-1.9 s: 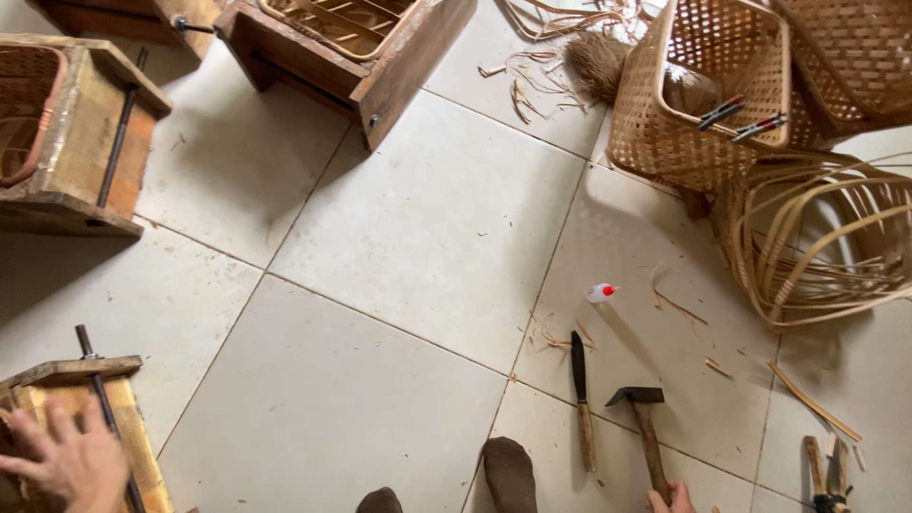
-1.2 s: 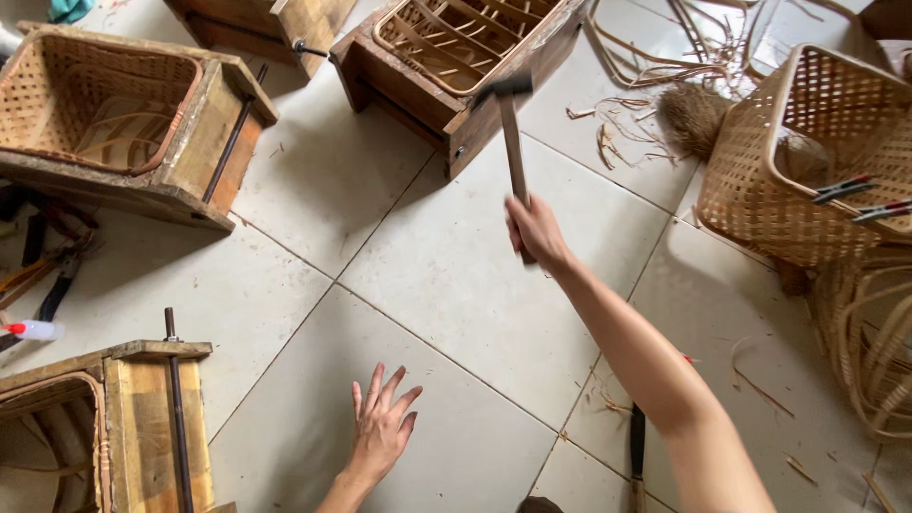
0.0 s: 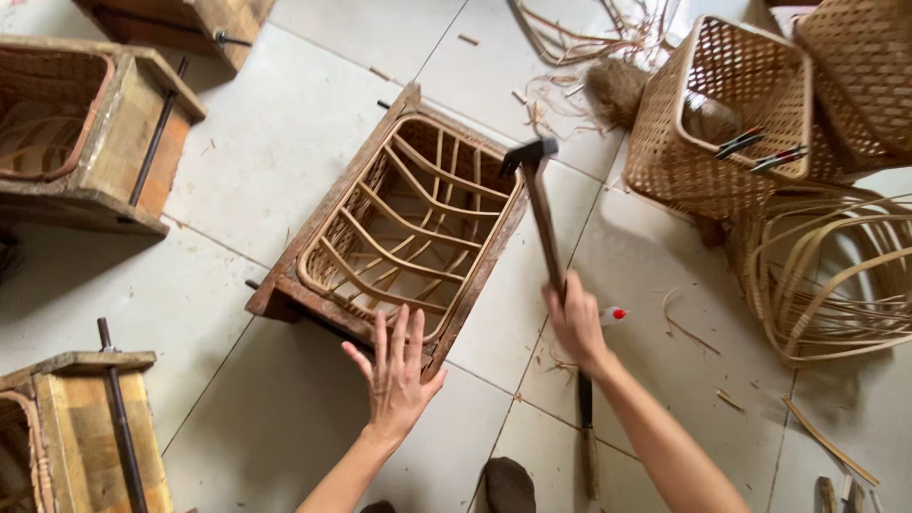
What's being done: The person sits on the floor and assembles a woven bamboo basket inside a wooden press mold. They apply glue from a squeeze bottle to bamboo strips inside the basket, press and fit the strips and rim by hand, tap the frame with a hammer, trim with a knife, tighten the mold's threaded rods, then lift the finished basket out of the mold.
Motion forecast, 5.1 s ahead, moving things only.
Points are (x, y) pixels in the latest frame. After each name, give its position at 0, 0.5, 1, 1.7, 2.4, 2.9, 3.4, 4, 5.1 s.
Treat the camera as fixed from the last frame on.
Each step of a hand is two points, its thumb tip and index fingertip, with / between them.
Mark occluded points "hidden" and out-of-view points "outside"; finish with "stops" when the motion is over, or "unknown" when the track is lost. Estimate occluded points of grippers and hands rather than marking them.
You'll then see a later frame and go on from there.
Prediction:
dark wooden press mold with woven basket: (399, 228) (357, 222) (367, 294) (369, 294) (452, 451) (424, 474) outside outside (486, 439)
hammer with wooden handle: (542, 214) (539, 320) (653, 501) (620, 461) (620, 461) (620, 461) hidden hidden hidden
small white glue bottle with red cap: (611, 316) (611, 316) (611, 316) (618, 342) outside outside outside hidden hidden
large bunch of bent bamboo strips: (409, 221) (409, 221) (409, 221) (409, 221) (409, 221) (409, 221) (409, 221) outside (475, 475)
left hand: (449, 372)/(416, 310) (260, 337)/(206, 289) (438, 358)/(422, 324) (449, 362)/(440, 325) outside/(495, 489) outside outside outside (440, 487)/(402, 466)
right hand: (545, 288)/(554, 289) (549, 382)/(558, 380) outside (608, 341)/(629, 336) outside outside outside outside (443, 481)/(452, 472)

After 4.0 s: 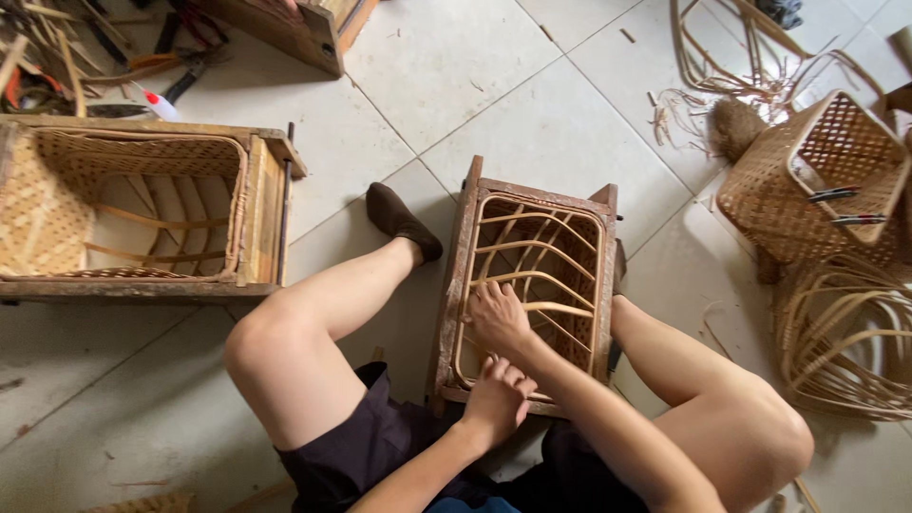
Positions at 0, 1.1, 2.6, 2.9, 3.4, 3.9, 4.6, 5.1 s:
dark wooden press mold with woven basket: (530, 296) (561, 223) (529, 282) (530, 282) (525, 260) (532, 265) (541, 256) (547, 237)
large bunch of bent bamboo strips: (530, 285) (555, 235) (542, 283) (530, 275) (533, 273) (526, 266) (522, 259) (567, 238)
left hand: (525, 399)/(527, 384) (500, 247)/(471, 215) (469, 272)/(447, 246) (467, 272)/(447, 247) (466, 268)/(446, 244) (468, 269)/(450, 245) (481, 265)/(455, 238) (484, 228)/(464, 225)
right hand: (457, 318)/(475, 304) (500, 251)/(508, 250) (563, 212)/(561, 219) (551, 201)/(549, 214) (550, 199)/(544, 211) (553, 197)/(547, 205) (544, 188)/(553, 204) (542, 172)/(540, 183)

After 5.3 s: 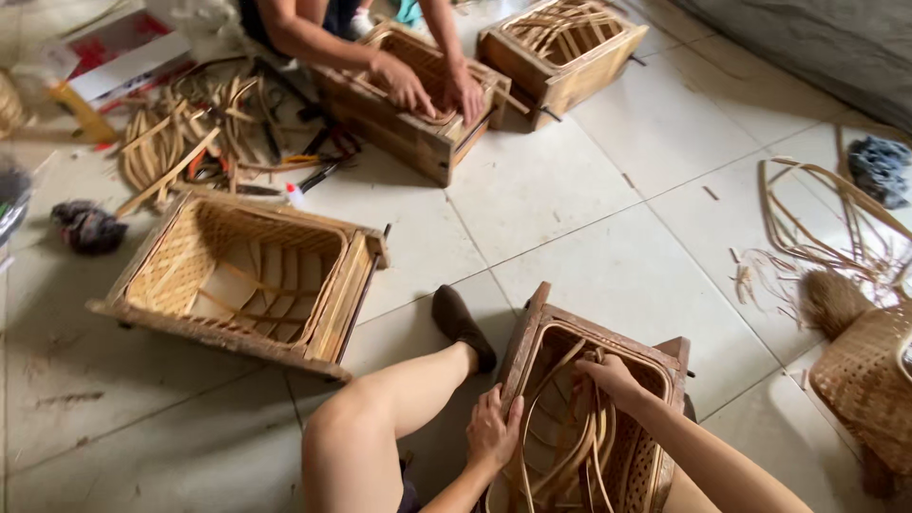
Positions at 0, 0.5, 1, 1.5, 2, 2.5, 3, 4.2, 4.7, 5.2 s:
dark wooden press mold with woven basket: (587, 420) (579, 438) (592, 449) (592, 449) (550, 329) (557, 429) (557, 429) (551, 468) (552, 479) (558, 470)
large bunch of bent bamboo strips: (584, 427) (572, 381) (490, 385) (492, 301) (342, 149) (291, 171) stops
pair of long flat bamboo strips: hidden hidden (543, 429) (543, 429) (543, 429) (543, 429) (543, 429) (518, 456) (741, 406) outside
left hand: (521, 396)/(497, 383) (520, 394)/(498, 372) (543, 378)/(542, 370) (501, 302)/(486, 283) (513, 347)/(478, 305) (555, 395)/(523, 337) (495, 406)/(491, 355) (504, 425)/(499, 382) (504, 427)/(497, 392) (508, 420)/(501, 385)
right hand: (575, 357)/(571, 364) (558, 334)/(551, 336) (516, 401)/(547, 311) (522, 310)/(517, 275) (359, 147)/(375, 97) (578, 319)/(581, 305) (587, 421)/(589, 404) (513, 408)/(514, 420) (706, 447)/(684, 441) (520, 491)/(516, 498)

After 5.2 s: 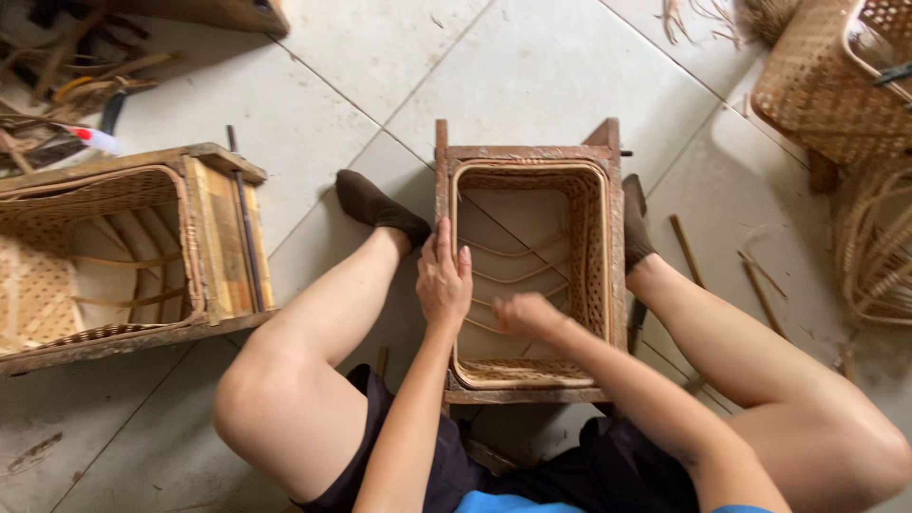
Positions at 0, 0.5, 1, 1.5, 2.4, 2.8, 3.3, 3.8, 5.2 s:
dark wooden press mold with woven basket: (530, 271) (529, 267) (522, 276) (524, 276) (513, 281) (511, 282) (513, 284) (518, 279) (529, 284)
small bunch of short bamboo strips: (513, 278) (510, 292) (516, 331) (496, 312) (686, 238) (688, 261) stops
rectangular bamboo hoop: hidden hidden hidden hidden (510, 286) (519, 281) (508, 278) (507, 275) (531, 281)
left hand: (465, 248)/(444, 217) (464, 246)/(442, 214) (464, 253)/(443, 222) (464, 253)/(441, 222) (618, 394)/(561, 387) (619, 399)/(567, 389) (622, 399)/(572, 383) (602, 358)/(573, 342) (622, 317)/(598, 287)
right hand: (505, 303)/(504, 310) (498, 333)/(486, 320) (504, 324)/(501, 316) (505, 300)/(493, 288) (687, 249)/(694, 244) (558, 285)/(575, 278) (557, 305)/(590, 294) (562, 299)/(583, 296) (588, 197)/(583, 175)

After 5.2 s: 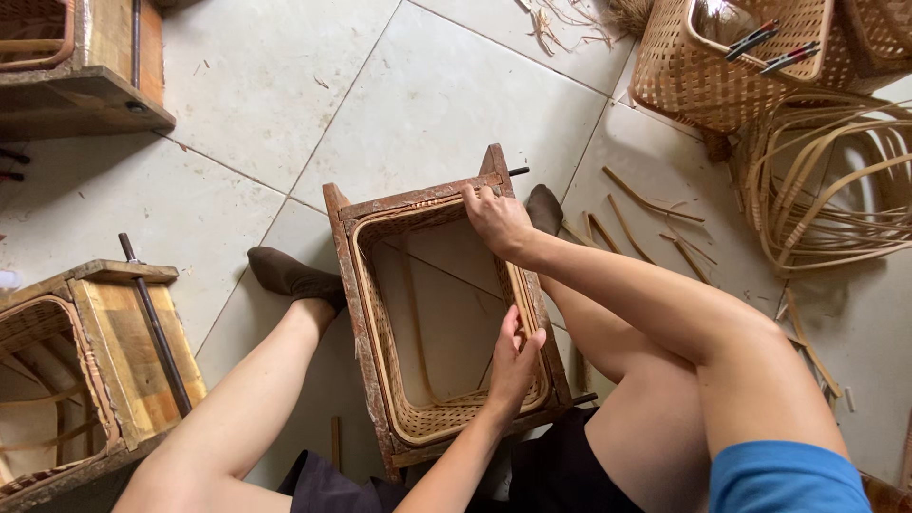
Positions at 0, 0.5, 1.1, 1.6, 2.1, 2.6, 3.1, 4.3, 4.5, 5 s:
dark wooden press mold with woven basket: (445, 316) (440, 355) (368, 321) (425, 340) (425, 340) (407, 306) (400, 316) (408, 320) (414, 316) (397, 178)
rectangular bamboo hoop: (463, 306) (489, 268) (642, 261) (666, 225) stops
black metal socket wrench: hidden hidden (559, 491) (581, 429) (607, 353) (544, 190) (506, 200) (512, 316) (512, 296) (534, 186)
left hand: (541, 331)/(516, 301) (467, 440)/(432, 399) (419, 462)/(434, 421) (258, 366)/(263, 327) (265, 221)/(256, 204) (331, 201)/(325, 199) (320, 226)/(321, 234) (350, 341)/(331, 321) (346, 352)/(332, 330) (343, 253)/(302, 214)
right hand: (488, 211)/(477, 190) (527, 163)/(516, 139) (690, 343)/(689, 339) (542, 470)/(555, 452) (586, 330)/(589, 299) (508, 201)/(515, 199) (478, 224)/(484, 219) (490, 337)/(507, 283) (487, 313)/(506, 264) (514, 207)/(527, 193)

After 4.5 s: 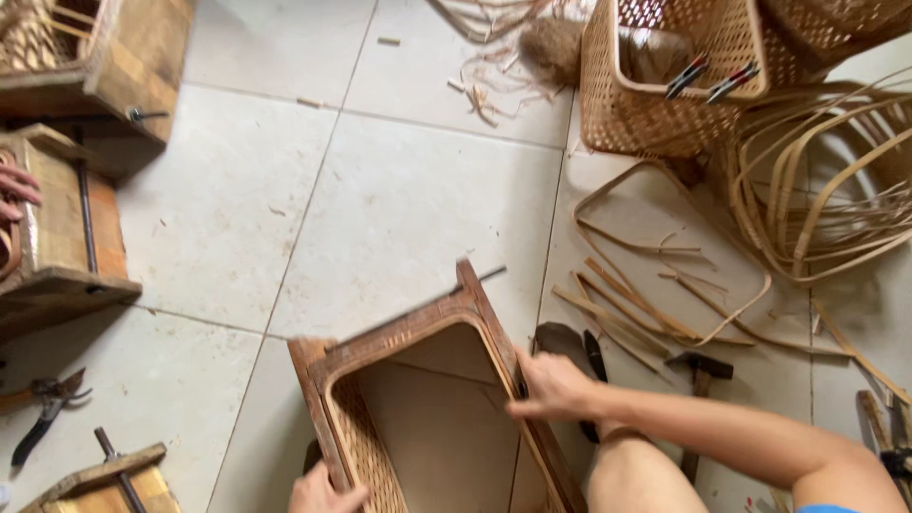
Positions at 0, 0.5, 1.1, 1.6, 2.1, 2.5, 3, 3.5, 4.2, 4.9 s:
dark wooden press mold with woven basket: (428, 420) (372, 275) (367, 271) (345, 282) (352, 281) (366, 272) (387, 258) (402, 244) (406, 232) (399, 224)
black metal socket wrench: (530, 382) (522, 252) (576, 357) (517, 375) (546, 361) (547, 358) (545, 348) (524, 342) (539, 332) (535, 324)
left hand: (362, 480)/(342, 455) (330, 377)/(277, 343) (335, 436)/(320, 436) (328, 462)/(326, 465) (333, 458)/(331, 466) (345, 452)/(342, 452) (362, 435)/(353, 448) (377, 402)/(363, 410) (361, 377)/(355, 375) (349, 376)/(356, 381)
right hand: (508, 403)/(515, 337) (507, 273)/(517, 253) (564, 361)/(570, 343) (517, 401)/(527, 389) (514, 361)/(511, 356) (520, 366)/(523, 361) (516, 373)/(514, 364) (512, 351)/(501, 336) (520, 343)/(516, 301) (518, 328)/(506, 300)

